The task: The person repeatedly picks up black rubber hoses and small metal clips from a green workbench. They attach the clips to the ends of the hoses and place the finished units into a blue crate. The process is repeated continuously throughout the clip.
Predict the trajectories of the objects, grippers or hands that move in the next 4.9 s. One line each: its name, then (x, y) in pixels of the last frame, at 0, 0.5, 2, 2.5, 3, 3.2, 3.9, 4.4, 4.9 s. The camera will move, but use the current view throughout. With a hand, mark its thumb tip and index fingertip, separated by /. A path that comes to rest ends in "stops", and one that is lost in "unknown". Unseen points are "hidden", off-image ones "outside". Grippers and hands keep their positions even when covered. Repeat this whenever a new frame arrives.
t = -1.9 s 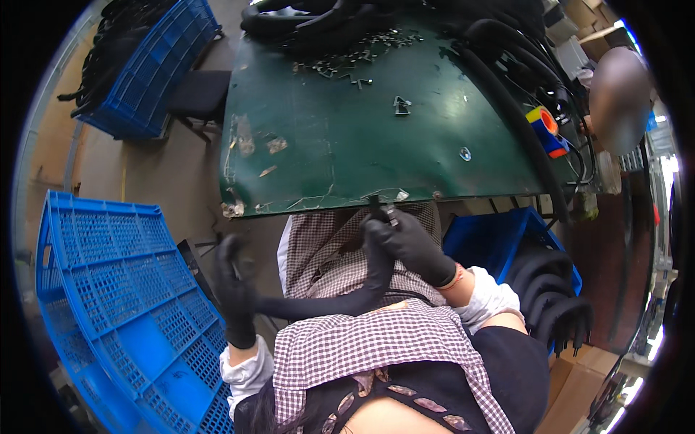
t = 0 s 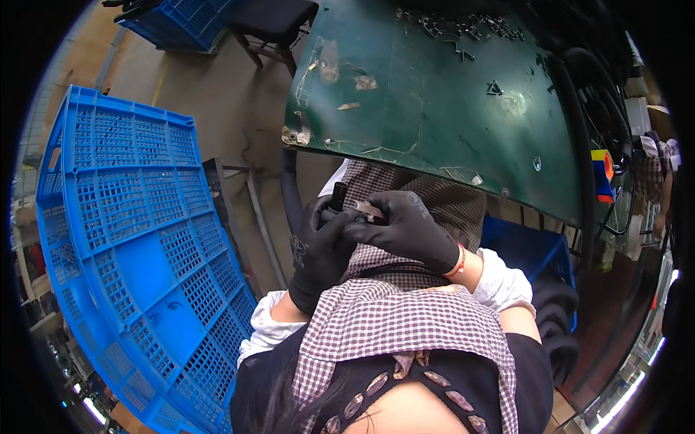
curved black foam-covered hose: (291, 193) (307, 204) (309, 213) (309, 213) (310, 217) (309, 217) (311, 221) (301, 212) (295, 236)
flat metal insertion tool: (369, 209) (391, 203) (386, 211) (396, 236) (389, 240) (401, 216) (468, 189) (422, 199) hidden
left hand: (356, 230)/(351, 210) (368, 254)/(356, 211) (370, 260)/(366, 226) (377, 262)/(373, 229) (381, 273)/(382, 245) (378, 268)/(371, 235) (379, 273)/(379, 246) (370, 256)/(362, 234) (373, 231)/(359, 201)
right hand: (350, 237)/(368, 221) (378, 229)/(378, 211) (375, 234)/(378, 237) (399, 238)/(390, 228) (399, 248)/(395, 234) (410, 232)/(412, 218) (412, 246)/(414, 240) (444, 217)/(440, 199) (465, 219)/(459, 193)

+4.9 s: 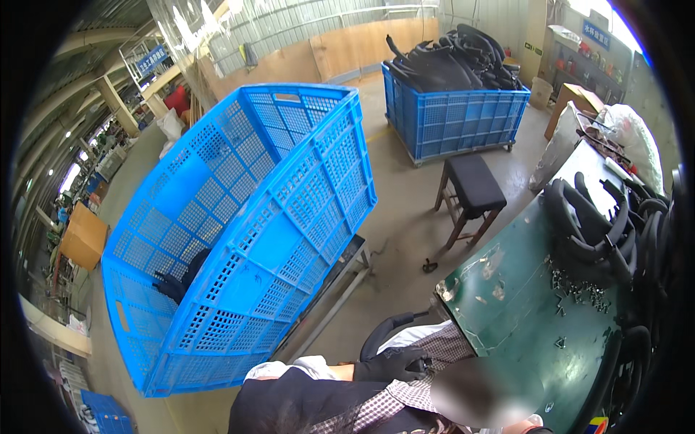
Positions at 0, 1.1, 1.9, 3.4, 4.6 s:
curved black foam-covered hose: (375, 336) (543, 348) hidden hidden hidden
flat metal insertion tool: hidden outside hidden outside (559, 369)
left hand: (420, 377)/(431, 353) (499, 267)/(506, 241) (524, 364)/(522, 373) (538, 332)/(546, 317) (628, 182)/(628, 182)
right hand: (487, 401)/(495, 386) (516, 425)/(544, 405) unknown

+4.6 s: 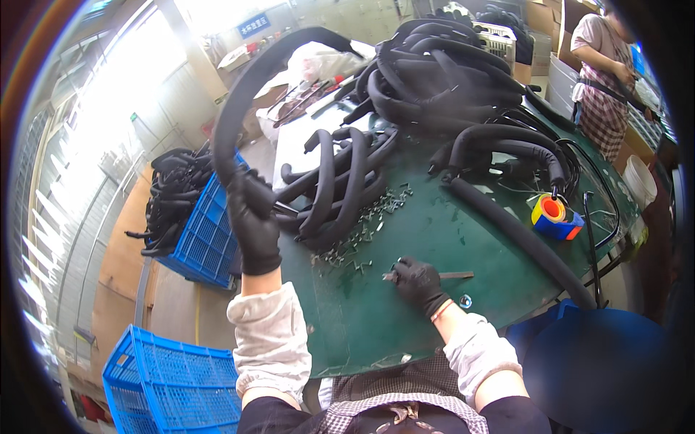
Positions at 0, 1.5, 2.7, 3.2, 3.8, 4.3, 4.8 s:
curved black foam-covered hose: (245, 85) (304, 428) (294, 400) (291, 401) (288, 401) (285, 409) (292, 408)
flat metal insertion tool: (437, 276) (333, 401) (338, 402) (335, 400) (337, 392) (347, 403) (340, 395)
small metal clip: (395, 266) (310, 415) (311, 407) (309, 404) (307, 405) (316, 405) (326, 406)
left hand: (238, 178)/(247, 169) (333, 429)/(311, 407) (326, 422)/(326, 410) (322, 414)/(328, 402) (320, 411)/(322, 404) (338, 417)/(330, 407) (339, 417)/(331, 407)
right hand: (395, 274)/(398, 269) (321, 411)/(319, 409) (329, 418)/(321, 417) (326, 415)/(313, 413) (320, 400)/(314, 396) (332, 418)/(344, 407) (335, 408)/(338, 401)

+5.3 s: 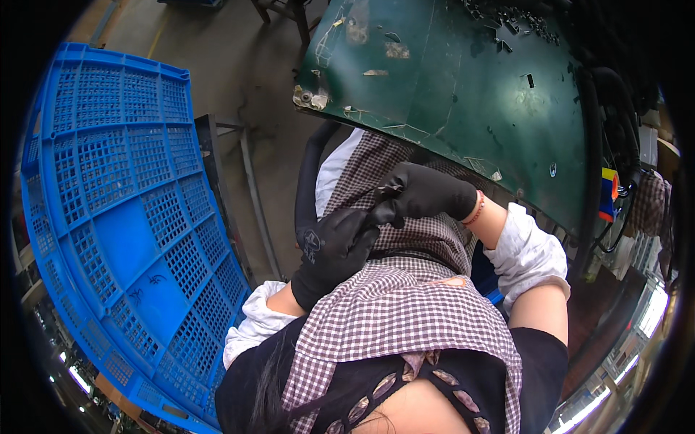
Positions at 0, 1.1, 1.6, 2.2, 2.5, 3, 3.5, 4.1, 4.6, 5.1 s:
curved black foam-covered hose: (306, 184) (304, 191) (306, 189) (276, 212) (187, 267) (302, 266) (316, 198) (321, 156) (317, 171) (315, 181)
flat metal insertion tool: (389, 190) (397, 203) (470, 168) (486, 163) (402, 163) (438, 169) (461, 98) (458, 162) (403, 204) (399, 236)
small metal clip: (530, 80) (530, 80) (530, 80) (530, 80) (530, 80) (530, 80) (530, 80) (432, 177) (374, 217) hidden
left hand: (372, 235)/(368, 216) (368, 234)/(363, 213) (373, 236)/(368, 214) (250, 241)/(244, 221) (96, 345)/(87, 341) (119, 203)/(129, 187) (338, 224)/(321, 171) (353, 214)/(365, 195) (365, 220)/(368, 201) (365, 226)/(370, 213)
right hand: (380, 223)/(379, 216) (413, 213)/(408, 199) (412, 207)/(404, 204) (437, 186)/(438, 157) (392, 185)/(389, 135) (412, 184)/(424, 182) (465, 104)/(474, 102) (435, 165)/(438, 170) (381, 231)/(378, 190) (389, 243)/(375, 200)

